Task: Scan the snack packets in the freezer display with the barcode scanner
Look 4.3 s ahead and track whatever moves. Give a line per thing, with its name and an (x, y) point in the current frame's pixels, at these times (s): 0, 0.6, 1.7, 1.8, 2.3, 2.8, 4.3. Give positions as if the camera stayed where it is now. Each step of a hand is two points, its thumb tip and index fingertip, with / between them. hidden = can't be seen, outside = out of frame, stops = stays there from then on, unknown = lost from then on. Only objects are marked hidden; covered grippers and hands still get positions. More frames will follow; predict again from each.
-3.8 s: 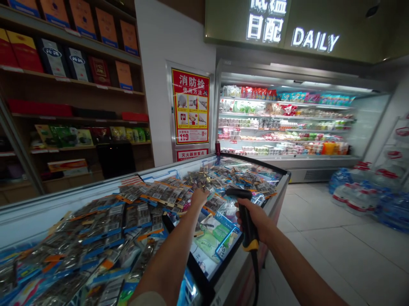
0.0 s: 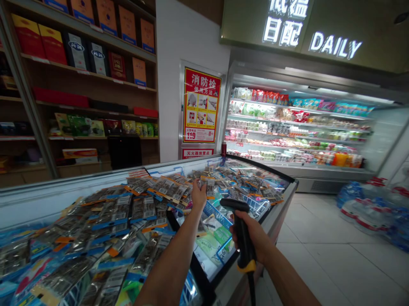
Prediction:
black and yellow barcode scanner: (242, 232) (250, 223) (261, 220) (265, 221) (273, 221) (280, 224) (261, 225)
clear snack packet with orange edge: (207, 187) (210, 186) (209, 185) (200, 179) (157, 172) hidden hidden
clear snack packet with blue edge: hidden hidden hidden hidden hidden (236, 192) (217, 186)
left hand: (205, 185)/(203, 181) (211, 195)/(211, 182) (211, 191)/(210, 182) (204, 184)/(203, 180) (173, 178)/(171, 172) (241, 197)/(233, 186) (214, 196)/(219, 185)
right hand: (235, 211)/(233, 219) (244, 204)/(242, 210) (254, 200)/(253, 208) (258, 203)/(259, 210) (267, 203)/(267, 210) (274, 205)/(272, 211) (252, 202)/(250, 211)

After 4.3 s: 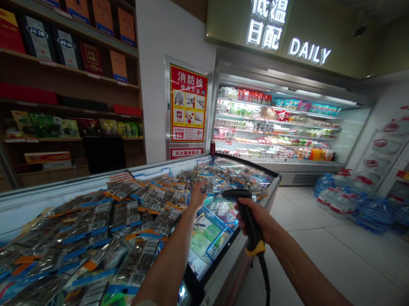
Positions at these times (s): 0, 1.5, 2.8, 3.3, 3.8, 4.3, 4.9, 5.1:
black and yellow barcode scanner: (247, 220) (244, 212) (246, 219) (245, 218) (256, 212) (261, 210) (268, 212) (260, 214)
clear dark snack packet: hidden (204, 185) (204, 187) (205, 187) (179, 176) hidden hidden hidden
clear snack packet with orange edge: hidden hidden hidden hidden hidden hidden (230, 194) (207, 190)
left hand: (203, 196)/(208, 184) (208, 189)/(206, 190) (205, 195)/(204, 183) (203, 197)/(205, 183) (178, 181)/(180, 174) (194, 182)/(193, 176) (234, 198)/(233, 195) (213, 192)/(212, 190)
right hand: (239, 199)/(237, 208) (238, 196)/(237, 202) (237, 199)/(235, 206) (236, 198)/(234, 207) (249, 195)/(249, 203) (255, 194)/(255, 201) (261, 195)/(260, 202) (253, 197)/(252, 203)

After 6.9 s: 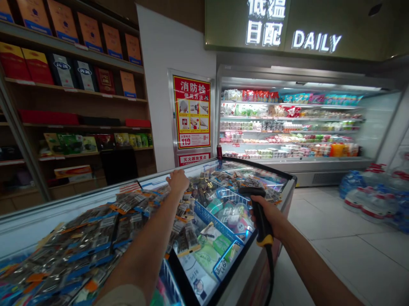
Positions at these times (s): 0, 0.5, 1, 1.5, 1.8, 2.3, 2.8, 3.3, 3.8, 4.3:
black and yellow barcode scanner: (259, 215) (256, 195) (254, 202) (257, 222) (253, 226) (258, 222) (268, 214) (287, 210) (282, 209) (267, 217)
clear dark snack packet: hidden hidden (214, 184) (217, 189) (212, 184) (204, 182) (168, 182) hidden hidden hidden
dark snack packet with orange edge: hidden hidden hidden hidden hidden hidden hidden hidden (245, 185) (225, 184)
left hand: (185, 178)/(185, 173) (213, 179)/(210, 174) (218, 188)/(217, 188) (220, 187)/(219, 185) (214, 183)/(213, 181) (204, 181)/(204, 178) (180, 184)/(176, 177) (247, 184)/(241, 179) (246, 187)/(244, 185) (227, 185)/(229, 185)
right hand: (251, 197)/(250, 203) (251, 182)/(249, 187) (249, 188)/(247, 193) (249, 202)/(247, 209) (244, 204)/(243, 213) (249, 202)/(249, 210) (261, 198)/(262, 204) (280, 193)/(279, 200) (274, 194)/(273, 200) (258, 197)/(256, 205)

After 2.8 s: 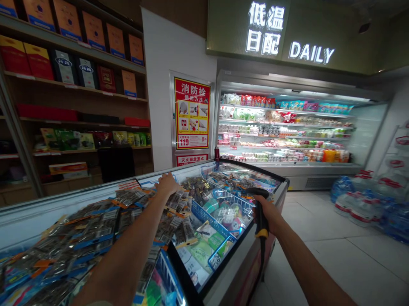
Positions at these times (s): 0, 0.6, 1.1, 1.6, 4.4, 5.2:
black and yellow barcode scanner: (259, 212) (277, 209) (273, 207) (259, 214) (279, 209) (271, 218)
dark snack packet with orange edge: hidden hidden (241, 186) (221, 184) hidden hidden
left hand: (179, 182)/(175, 176) (242, 185)/(237, 180) (241, 188)/(240, 187) (224, 185)/(225, 186) (242, 176)/(237, 175) (242, 196)/(234, 192)
right hand: (254, 196)/(255, 203) (271, 193)/(270, 200) (266, 194)/(266, 199) (251, 196)/(249, 203) (274, 193)/(272, 199) (266, 202)/(264, 208)

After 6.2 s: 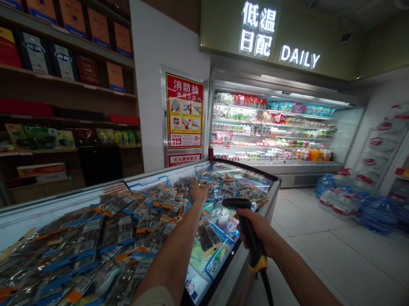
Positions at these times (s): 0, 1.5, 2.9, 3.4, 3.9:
black and yellow barcode scanner: (248, 232) (263, 218) (264, 226) (257, 227) (263, 218)
dark snack packet with orange edge: (204, 186) (186, 189) hidden hidden hidden
dark snack packet with blue edge: hidden hidden (213, 194) (198, 193) (181, 192)
left hand: (209, 184)/(201, 181) (187, 186)/(186, 183) (217, 194)/(216, 194) unknown
right hand: (238, 209)/(237, 218) (256, 201)/(256, 208) (255, 205)/(253, 213) (249, 205)/(247, 213) (255, 201)/(255, 208)

